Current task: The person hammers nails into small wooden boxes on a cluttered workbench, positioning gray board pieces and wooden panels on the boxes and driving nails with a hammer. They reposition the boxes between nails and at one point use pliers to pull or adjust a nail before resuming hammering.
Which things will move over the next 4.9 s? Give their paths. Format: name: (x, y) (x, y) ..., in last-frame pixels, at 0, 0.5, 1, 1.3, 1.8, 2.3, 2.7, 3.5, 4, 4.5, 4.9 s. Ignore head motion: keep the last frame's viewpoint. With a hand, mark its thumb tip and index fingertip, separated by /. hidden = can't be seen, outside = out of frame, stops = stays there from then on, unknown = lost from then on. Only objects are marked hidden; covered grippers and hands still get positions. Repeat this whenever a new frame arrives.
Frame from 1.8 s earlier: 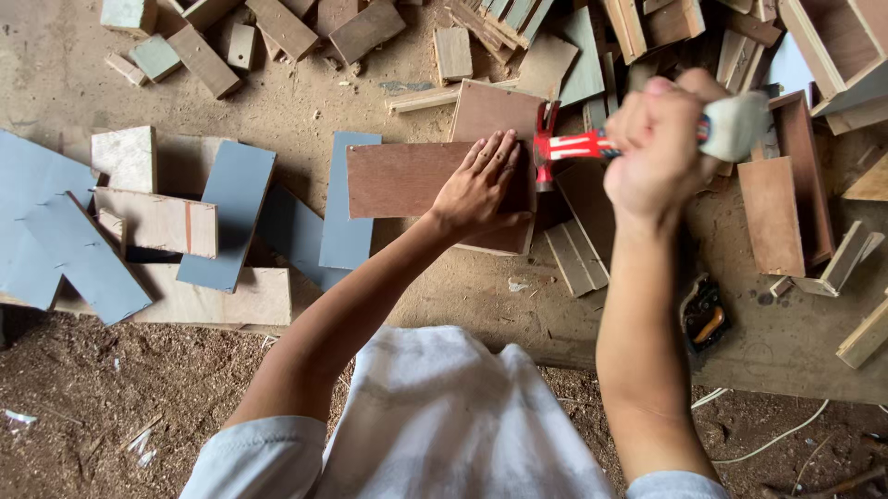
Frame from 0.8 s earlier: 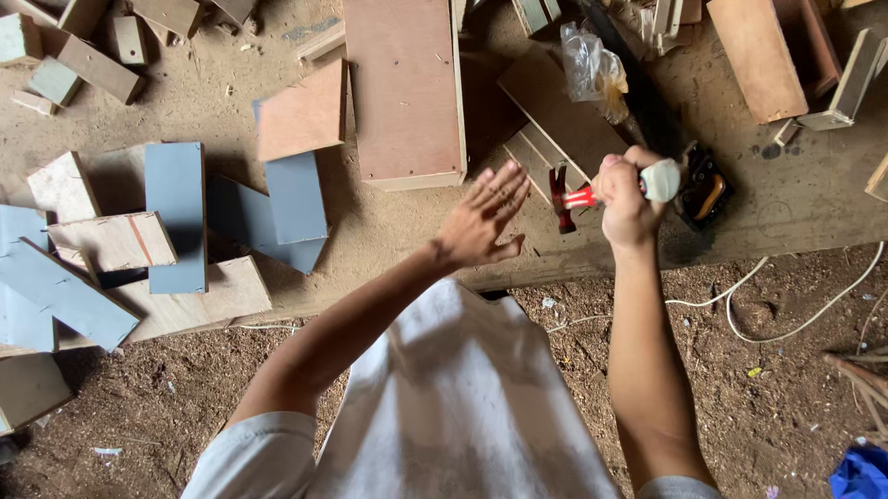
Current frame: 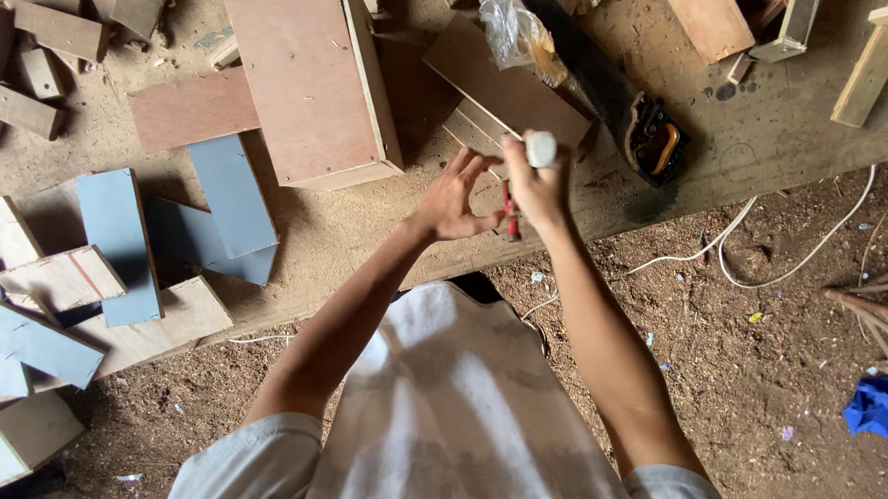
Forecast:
red claw hammer with white and blue grip: (523, 180) (437, 188) (382, 230) (389, 227) (423, 243) (413, 243) (409, 237) (433, 235) (452, 232) (487, 204) (379, 135)
left hand: (495, 213)/(489, 171) (430, 212)/(434, 184) (388, 242)/(389, 225) (396, 238)/(389, 220) (435, 245)/(425, 230) (426, 243)/(416, 229) (423, 240)/(411, 225) (447, 238)/(440, 222) (465, 236)/(457, 217) (500, 261)/(499, 221) (275, 211)/(264, 201)
right hand: (509, 145)/(509, 168) (437, 208)/(458, 159) (494, 169)/(497, 168) (536, 189)/(529, 180) (541, 172)/(542, 179) (463, 200)/(461, 194) (456, 215)/(459, 213) (492, 183)/(497, 192) (527, 183)/(525, 179) (483, 185)/(469, 189) (364, 160)/(350, 132)

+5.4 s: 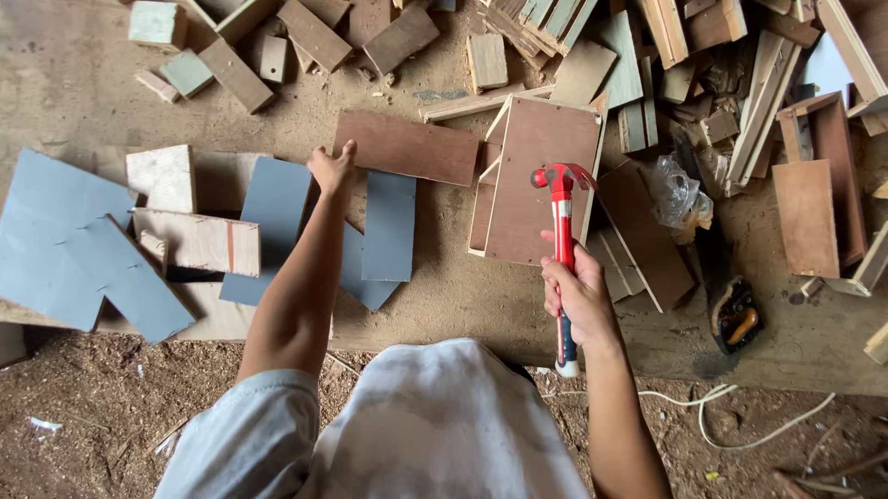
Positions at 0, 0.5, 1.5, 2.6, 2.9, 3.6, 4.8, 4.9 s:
red claw hammer with white and blue grip: (565, 256) (598, 239) (743, 268) (680, 110) (677, 147) (685, 146) (718, 175) (733, 187)
thin reddish-brown plywood panel: (407, 147) (376, 108) (541, 187) (551, 187) (554, 189) (550, 184) (557, 185) (560, 188)
left hand: (354, 133)/(318, 140) (297, 97)/(306, 117) (482, 193)/(465, 213) (579, 191)/(560, 142) (573, 185)/(563, 142) (574, 170)/(561, 144) (580, 182)/(584, 138) (586, 190)/(596, 157)
right hand: (543, 265)/(540, 235) (579, 245)/(572, 216) (692, 262)/(721, 263) (692, 38)/(711, 74) (675, 93)/(694, 111) (681, 105)/(688, 131) (742, 139)/(745, 169) (763, 149)/(765, 177)

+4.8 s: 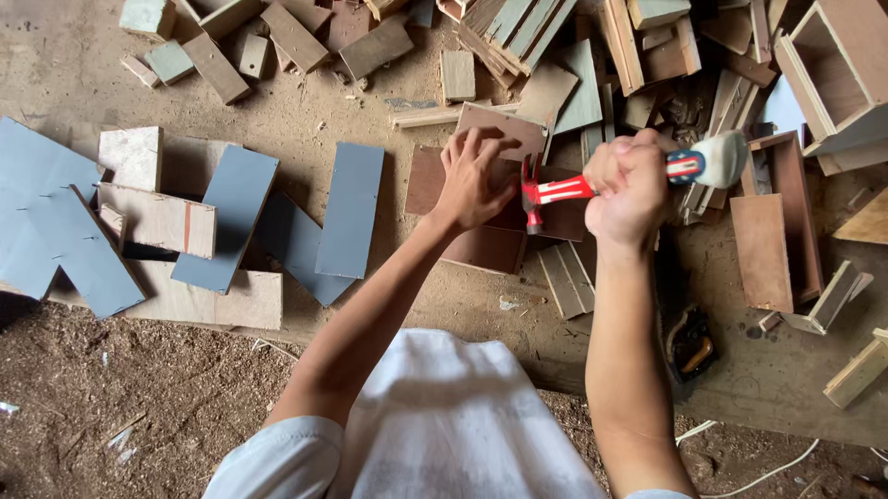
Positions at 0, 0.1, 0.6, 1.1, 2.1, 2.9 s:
red claw hammer with white and blue grip: (610, 180) (623, 191) (699, 335) (643, 395) (650, 304) (536, 120)
thin reddish-brown plywood panel: (494, 191) (496, 195) (495, 209) (495, 209) (495, 209) (492, 194)
left hand: (511, 188)/(513, 146) (515, 196)/(523, 165) (568, 285)/(577, 278) (546, 356)/(546, 352) (503, 277)/(508, 279) (479, 187)/(484, 160)
right hand: (630, 146)/(634, 175) (647, 156)/(650, 183) (738, 319)/(737, 348) (650, 374)/(653, 397) (681, 260)/(682, 295) (548, 21)/(547, 55)

